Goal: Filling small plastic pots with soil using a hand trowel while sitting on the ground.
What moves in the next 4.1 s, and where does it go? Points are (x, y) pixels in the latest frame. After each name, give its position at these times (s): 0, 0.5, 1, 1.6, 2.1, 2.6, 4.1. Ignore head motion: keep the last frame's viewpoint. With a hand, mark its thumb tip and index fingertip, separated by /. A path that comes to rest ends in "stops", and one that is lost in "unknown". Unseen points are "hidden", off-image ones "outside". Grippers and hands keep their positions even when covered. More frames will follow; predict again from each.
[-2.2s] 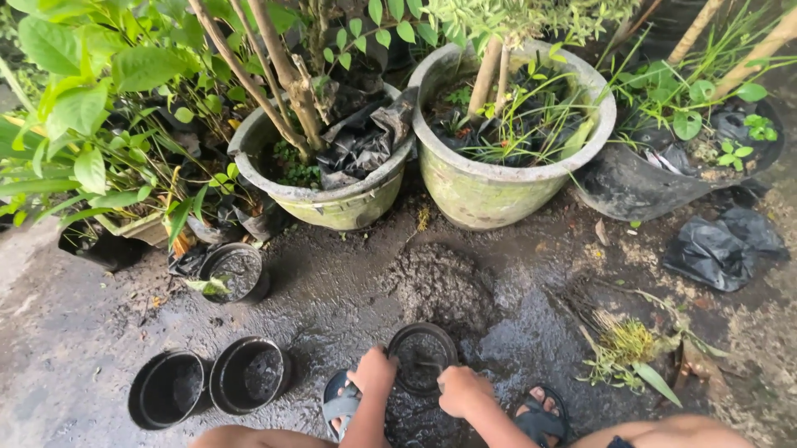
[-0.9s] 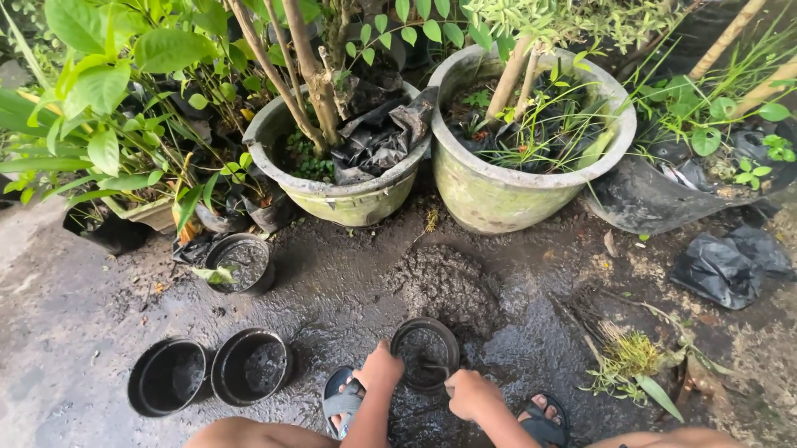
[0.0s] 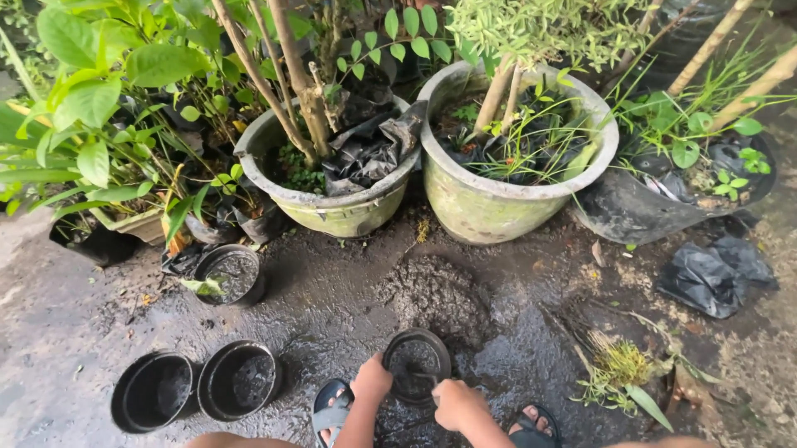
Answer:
metal hand trowel: (422, 375) (422, 376) (423, 381) (427, 386) (422, 376) (424, 386) (427, 397)
small black plastic pot: (417, 363) (417, 372) (414, 368) (416, 373) (413, 371) (415, 373) (411, 383)
right hand: (449, 410)/(440, 412) (449, 409)/(446, 417) (455, 414)/(444, 418) (454, 416)/(446, 424) (446, 407)/(435, 408) (452, 419)/(443, 424) (453, 428)/(463, 414)

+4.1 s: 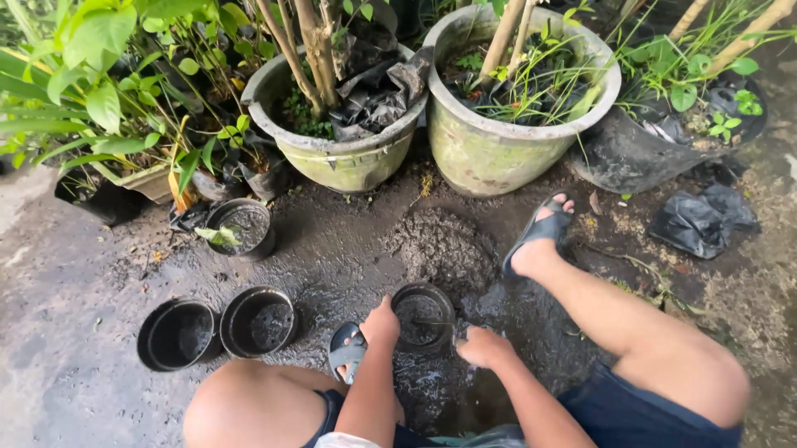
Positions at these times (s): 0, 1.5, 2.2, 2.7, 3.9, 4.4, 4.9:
metal hand trowel: (438, 325) (478, 342) (451, 314) (456, 322) (434, 335) stops
small black plastic pot: (421, 317) (411, 349) (412, 342) (414, 341) (420, 338) stops
left hand: (389, 318)/(388, 300) (399, 307)/(393, 303) (397, 316)/(382, 325) (394, 313)/(385, 309) (384, 346)/(387, 335) (385, 340)/(387, 322) (388, 334)/(393, 318)
right hand: (464, 349)/(471, 339) (495, 359)/(498, 365) (460, 326)/(464, 340) (478, 343)/(482, 350) (465, 363)/(460, 362) (456, 361)/(447, 350) (453, 363)/(445, 349)

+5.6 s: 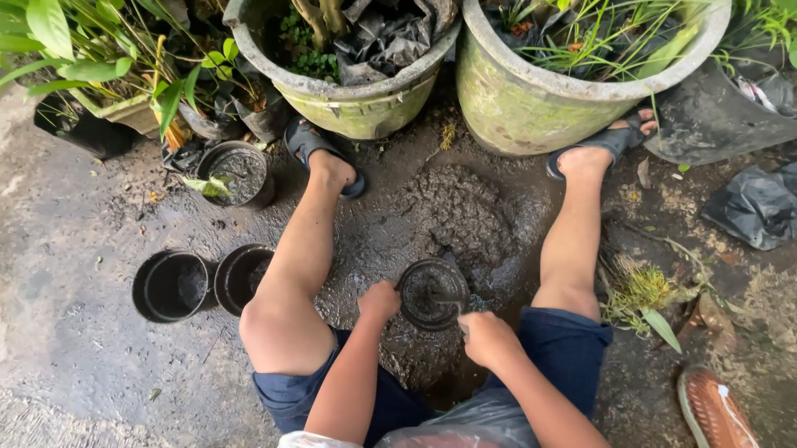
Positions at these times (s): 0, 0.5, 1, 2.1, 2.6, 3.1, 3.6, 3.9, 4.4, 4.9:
left hand: (393, 292)/(395, 294) (396, 291)/(396, 288) (395, 291)/(395, 288) (394, 290)/(395, 276) (410, 341)/(406, 264) stops
right hand: (474, 339)/(462, 322) (463, 343)/(456, 336) (464, 342)/(458, 337) (461, 339)/(454, 338) (462, 341)/(455, 339) (471, 344)/(462, 340) (463, 333)/(456, 320) (466, 346)/(458, 338) (470, 341)/(461, 339) (469, 333)/(461, 326)

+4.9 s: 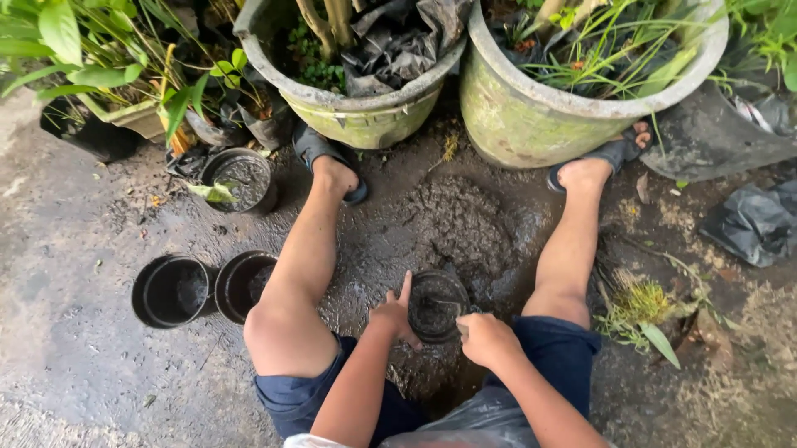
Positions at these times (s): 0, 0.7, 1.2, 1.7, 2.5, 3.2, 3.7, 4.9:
metal hand trowel: (450, 305) (444, 321) (446, 314) (445, 321) (445, 307) (435, 310) (442, 317) (441, 301)
left hand: (415, 349)/(408, 273) (413, 349)/(408, 271) (396, 295)/(395, 291) (396, 293)/(395, 290) (394, 299)/(396, 281) (393, 299)/(395, 293) (417, 343)/(394, 273) (421, 344)/(411, 267)
right hand: (471, 342)/(462, 335) (466, 357)/(460, 355) (465, 353)/(459, 347) (465, 354)/(456, 349) (462, 343)/(453, 334) (455, 348)/(448, 341) (465, 349)/(457, 351) (462, 339)/(453, 325)

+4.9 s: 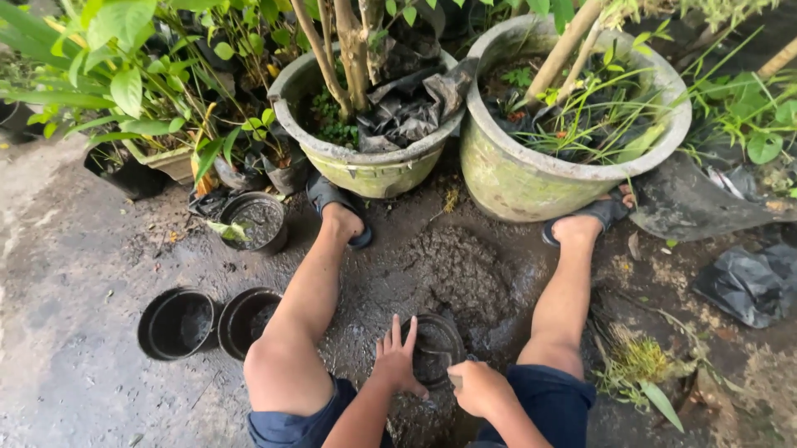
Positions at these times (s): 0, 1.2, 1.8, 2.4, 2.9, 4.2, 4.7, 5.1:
right hand: (461, 396)/(453, 381) (458, 405)/(451, 388) (473, 400)/(468, 389) (462, 395)/(454, 378) (464, 401)/(453, 387) (473, 403)/(466, 395) (457, 396)/(447, 379) (480, 392)/(466, 386)

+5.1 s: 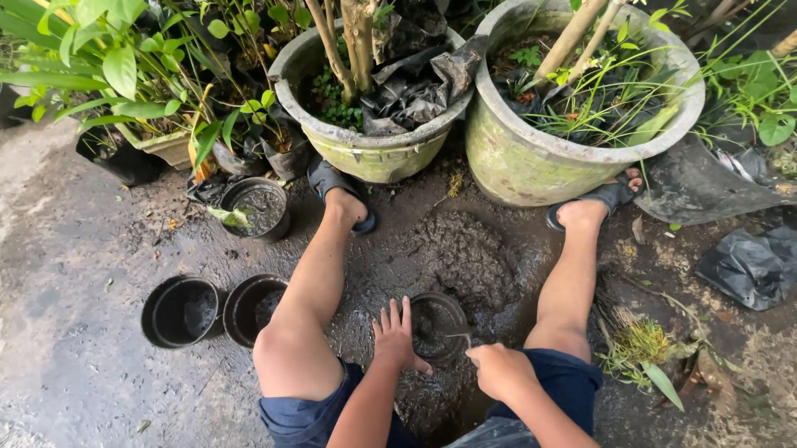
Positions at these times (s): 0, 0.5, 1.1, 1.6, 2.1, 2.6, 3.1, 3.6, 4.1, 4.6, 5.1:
metal hand trowel: (458, 336) (452, 316) (449, 306) (448, 317) (454, 336) (440, 326) (444, 338) (450, 322) (445, 341) (452, 340) (459, 341)
right hand: (486, 368)/(472, 362) (462, 350)/(463, 340) (461, 311)/(470, 312) (464, 328)/(471, 332) (468, 357)/(471, 346) (473, 370)/(452, 345) (478, 376)/(457, 352) (468, 363)/(457, 339) (481, 375)/(461, 358) (484, 382)/(463, 358) (498, 385)/(474, 362)

